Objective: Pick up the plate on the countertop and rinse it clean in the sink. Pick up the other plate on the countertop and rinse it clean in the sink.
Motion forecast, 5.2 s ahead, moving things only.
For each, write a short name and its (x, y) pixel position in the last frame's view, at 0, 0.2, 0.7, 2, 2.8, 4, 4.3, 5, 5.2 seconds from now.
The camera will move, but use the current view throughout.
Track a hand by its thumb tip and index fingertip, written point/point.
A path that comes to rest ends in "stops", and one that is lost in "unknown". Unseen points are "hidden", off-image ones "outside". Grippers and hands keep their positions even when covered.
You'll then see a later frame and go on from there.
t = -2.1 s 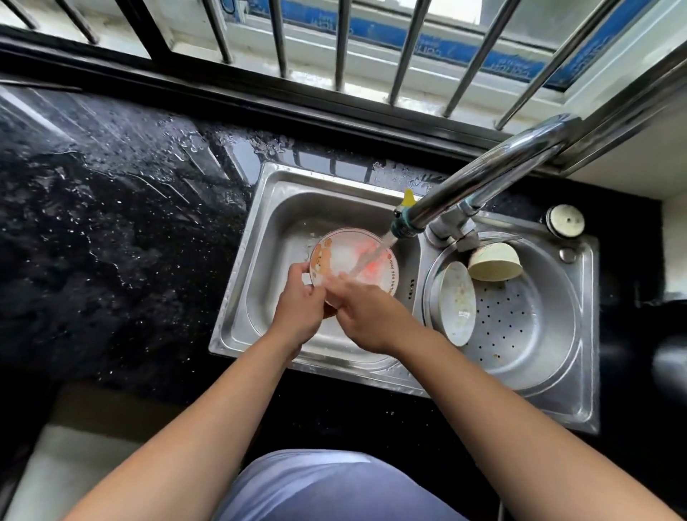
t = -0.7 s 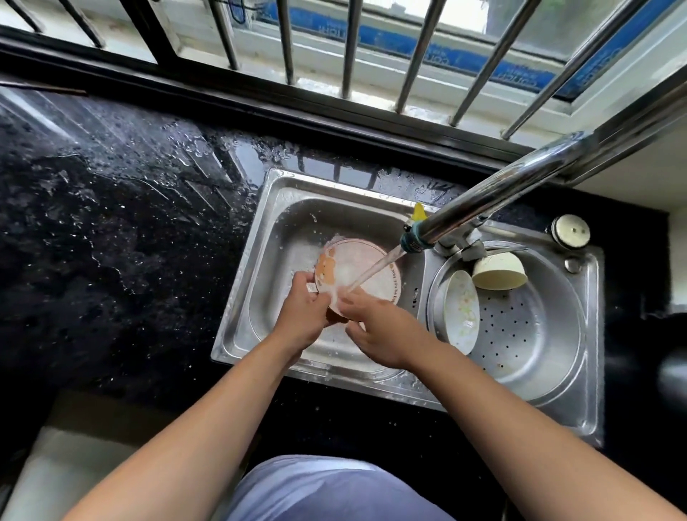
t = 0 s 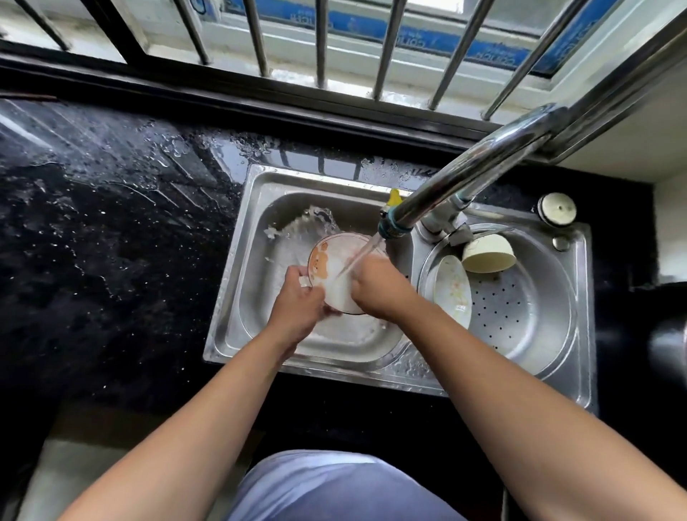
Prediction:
white plate with orange bear print: (348, 273) (345, 267) (337, 272) (342, 270) (380, 309) (491, 354) (486, 354) (494, 347) (499, 352)
left hand: (320, 291)/(316, 276) (324, 284)/(313, 274) (326, 282)/(310, 280) (339, 295)/(335, 305) (348, 291)/(359, 293) (476, 366)/(478, 364) (471, 370)/(477, 369) (485, 387)/(481, 377) (462, 408)/(476, 407)
right hand: (362, 282)/(362, 291) (332, 287)/(320, 292) (334, 288)/(325, 292) (478, 242)/(476, 240) (414, 286)/(410, 288) (502, 367)/(496, 364) (496, 378)/(492, 378) (511, 393)/(505, 389) (515, 439)/(503, 426)

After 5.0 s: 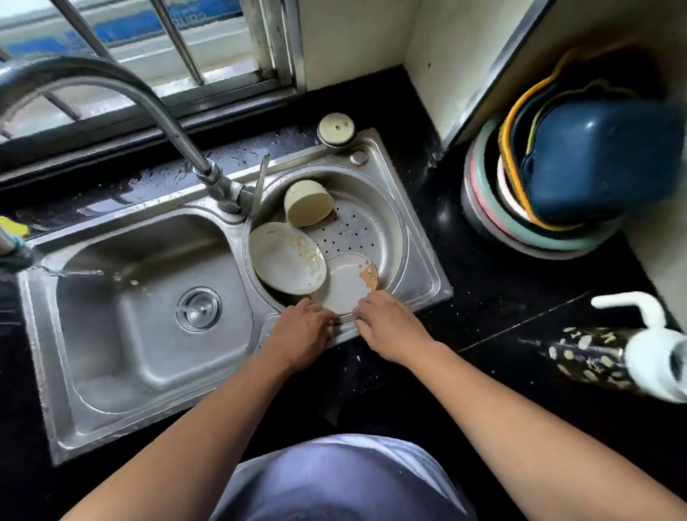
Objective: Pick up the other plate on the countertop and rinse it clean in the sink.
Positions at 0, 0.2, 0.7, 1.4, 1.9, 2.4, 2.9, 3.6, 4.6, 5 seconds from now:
white plate with orange bear print: hidden hidden outside outside outside outside outside outside (112, 335) (114, 320)
metal faucet lever: (260, 186) (260, 186) (260, 186) (260, 186) (260, 186) (260, 186) (260, 186) (260, 186) (237, 181) (240, 187)
left hand: (336, 326)/(337, 318) (312, 359)/(328, 349) outside outside outside outside outside outside (93, 357)/(81, 334) (101, 341)/(82, 323)
right hand: (357, 318)/(358, 316) (365, 359)/(358, 352) outside outside outside outside outside outside (223, 198)/(224, 182) (232, 214)/(243, 191)

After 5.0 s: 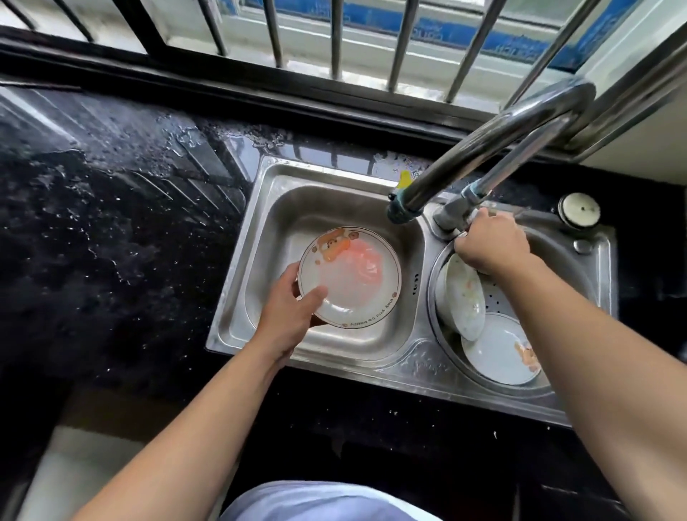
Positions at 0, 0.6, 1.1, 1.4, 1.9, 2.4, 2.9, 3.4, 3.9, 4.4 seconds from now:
white plate with orange bear print: (349, 277) (355, 274) (352, 279) (349, 280) (344, 281) (353, 290) (333, 281) (322, 290) (354, 273) (389, 285)
metal faucet lever: (481, 218) (492, 231) (492, 231) (492, 231) (492, 231) (492, 231) (492, 231) (492, 231) (495, 226) (497, 224)
left hand: (326, 287)/(324, 264) (330, 285)/(325, 258) (328, 289)/(324, 265) (326, 293)/(321, 274) (321, 303)/(315, 279) (333, 311)/(327, 290) (319, 284)/(313, 280) (309, 288)/(321, 288) (346, 297)/(341, 306) (369, 328)/(390, 319)
right hand: (466, 239)/(482, 223) (429, 280)/(433, 252) (388, 311)/(391, 276) (382, 326)/(386, 288) (361, 342)/(362, 306) (343, 307)/(348, 299) (333, 312)/(328, 297) (334, 290)/(317, 291) (500, 209)/(496, 208) (397, 293)/(386, 302)

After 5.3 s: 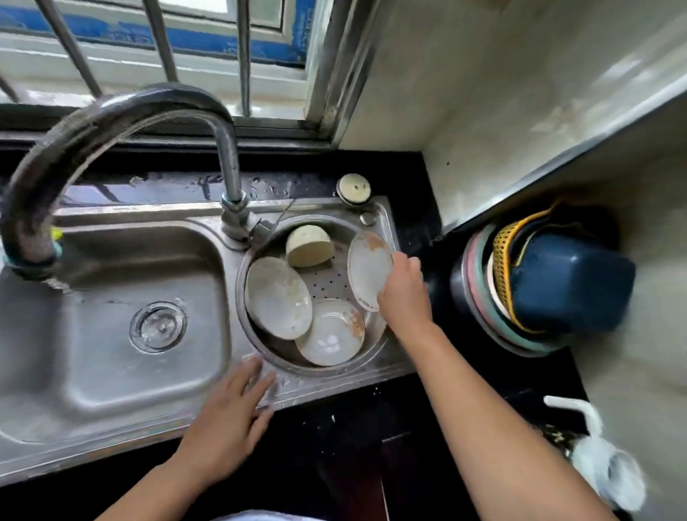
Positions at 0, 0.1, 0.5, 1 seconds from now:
left hand: (277, 403)/(273, 372) (283, 412)/(279, 380) (277, 422)/(276, 377) (276, 424)/(276, 378)
right hand: (396, 283)/(391, 265) (401, 275)/(396, 259) (377, 271)/(382, 259) (386, 271)/(390, 262)

